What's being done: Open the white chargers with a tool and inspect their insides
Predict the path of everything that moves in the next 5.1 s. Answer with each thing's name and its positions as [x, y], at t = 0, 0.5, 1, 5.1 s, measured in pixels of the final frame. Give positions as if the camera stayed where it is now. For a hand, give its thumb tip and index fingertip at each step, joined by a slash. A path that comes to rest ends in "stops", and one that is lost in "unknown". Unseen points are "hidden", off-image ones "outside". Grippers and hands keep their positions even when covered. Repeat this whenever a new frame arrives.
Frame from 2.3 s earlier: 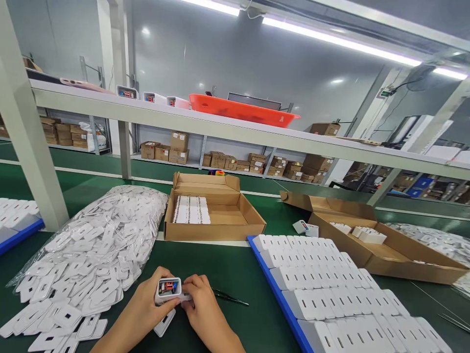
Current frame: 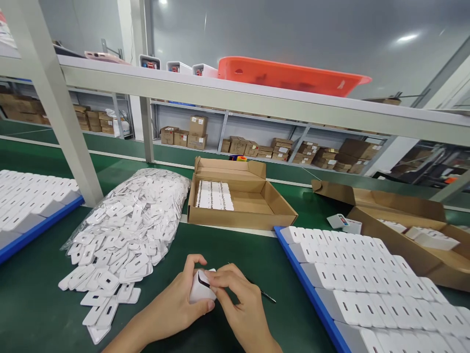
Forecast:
white slotted cover plate: [206, 277] [199, 278] [205, 287] hidden
left hand: [208, 301]/[206, 268] [194, 268]/[196, 269] [205, 268]/[207, 282] [205, 277]/[207, 273]
right hand: [215, 281]/[206, 288] [205, 296]/[202, 271] [205, 296]/[199, 285] [325, 256]/[317, 226]

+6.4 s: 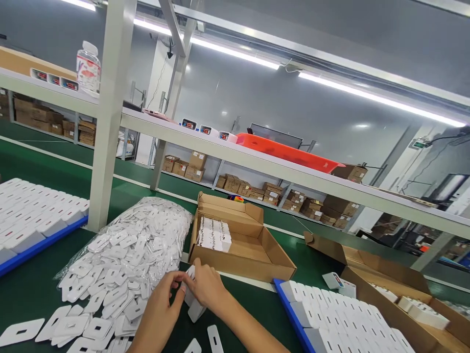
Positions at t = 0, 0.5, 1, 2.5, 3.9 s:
bunch of white chargers: [193, 294] [195, 284] [195, 284] hidden hidden
bunch of white chargers: hidden [221, 237] [234, 228] hidden hidden
right hand: [185, 270]/[196, 266] [220, 230]/[224, 230] [230, 223]/[233, 224] [225, 226]/[228, 234] [232, 229]/[236, 228]

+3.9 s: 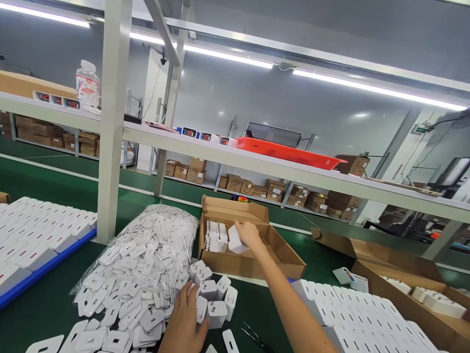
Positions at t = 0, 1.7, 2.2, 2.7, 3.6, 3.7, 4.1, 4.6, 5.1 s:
white slotted cover plate: [211, 350] [211, 350] [211, 350] [211, 350] [241, 340] [243, 338] outside [230, 352] outside
bunch of white chargers: hidden [266, 264] [239, 293] [239, 295] hidden hidden hidden hidden hidden
white charger body: hidden hidden hidden [185, 285] [223, 333] [220, 333] [227, 349] outside [222, 352]
left hand: [201, 316]/[199, 287] [198, 313]/[197, 291] [189, 335]/[197, 284] [192, 296]/[184, 272] outside/[221, 313] outside/[218, 315] outside/[228, 329] outside/[232, 334] outside
right hand: [238, 232]/[242, 230] [260, 241]/[257, 247] [237, 270]/[237, 272] [244, 300]/[241, 284] [234, 317]/[228, 328] [238, 314]/[230, 327] outside/[234, 345] outside [258, 343]/[248, 333]

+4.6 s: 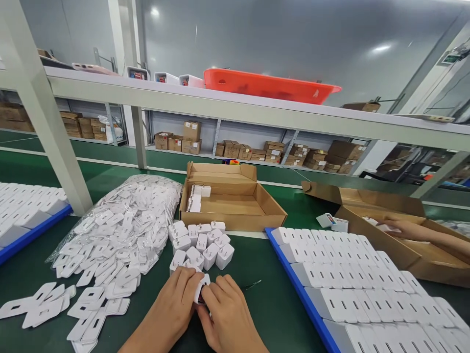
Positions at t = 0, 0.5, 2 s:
white slotted cover plate: [202, 288] [225, 298] [189, 299]
white charger body: [200, 290] [195, 289] [188, 299]
left hand: [185, 292]/[206, 275] [205, 306]/[199, 290] [191, 297]/[197, 296]
right hand: [205, 298]/[201, 308] [226, 280]/[218, 273] [205, 290]/[198, 275]

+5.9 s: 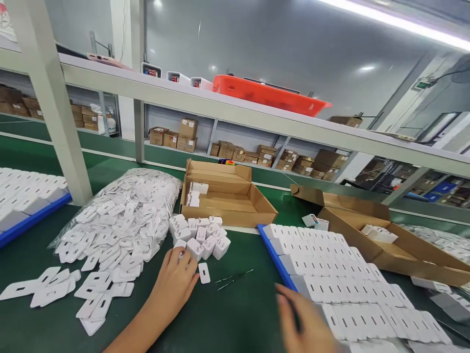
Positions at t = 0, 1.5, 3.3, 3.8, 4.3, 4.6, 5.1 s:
white slotted cover plate: [204, 273] [214, 302] hidden hidden hidden [215, 288] [214, 279]
white charger body: [180, 251] [200, 286] [202, 285] [202, 284] [205, 295] [204, 296] [202, 292]
left hand: [192, 270]/[195, 267] [203, 293]/[205, 278] [208, 294]/[215, 272] [209, 297]/[215, 276] [212, 308]/[217, 289] [213, 310]/[215, 295] [213, 300]/[211, 291]

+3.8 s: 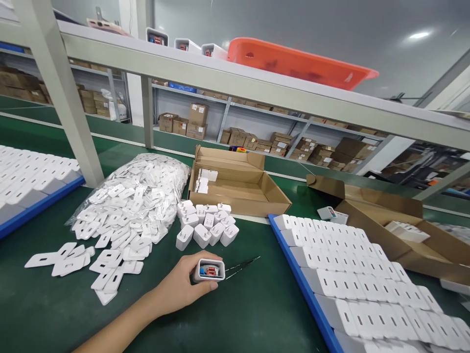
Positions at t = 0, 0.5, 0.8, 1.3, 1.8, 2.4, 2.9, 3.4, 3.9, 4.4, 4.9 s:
black tweezers: [242, 267] [242, 267] [242, 267] [242, 267] [242, 267] [242, 267] [242, 267] [239, 264] [230, 273] [220, 275] [235, 276]
white slotted cover plate: hidden hidden [222, 276] [222, 269] [205, 271] [207, 274] [213, 269] [209, 261] [211, 263] [208, 263] [206, 255]
white charger body: [209, 271] [212, 282] [211, 282] [209, 278] [204, 274] [207, 272] [213, 266] [209, 257] [210, 257] [206, 255] [207, 252]
left hand: [216, 284]/[222, 265] [218, 295]/[225, 277] [220, 298]/[222, 283] [220, 289]/[219, 279] [209, 267]/[209, 275] [201, 267]/[213, 267] [214, 263]/[210, 250] [209, 254]/[197, 246] [209, 260]/[200, 248] [207, 257]/[197, 251] [204, 245]/[191, 243]

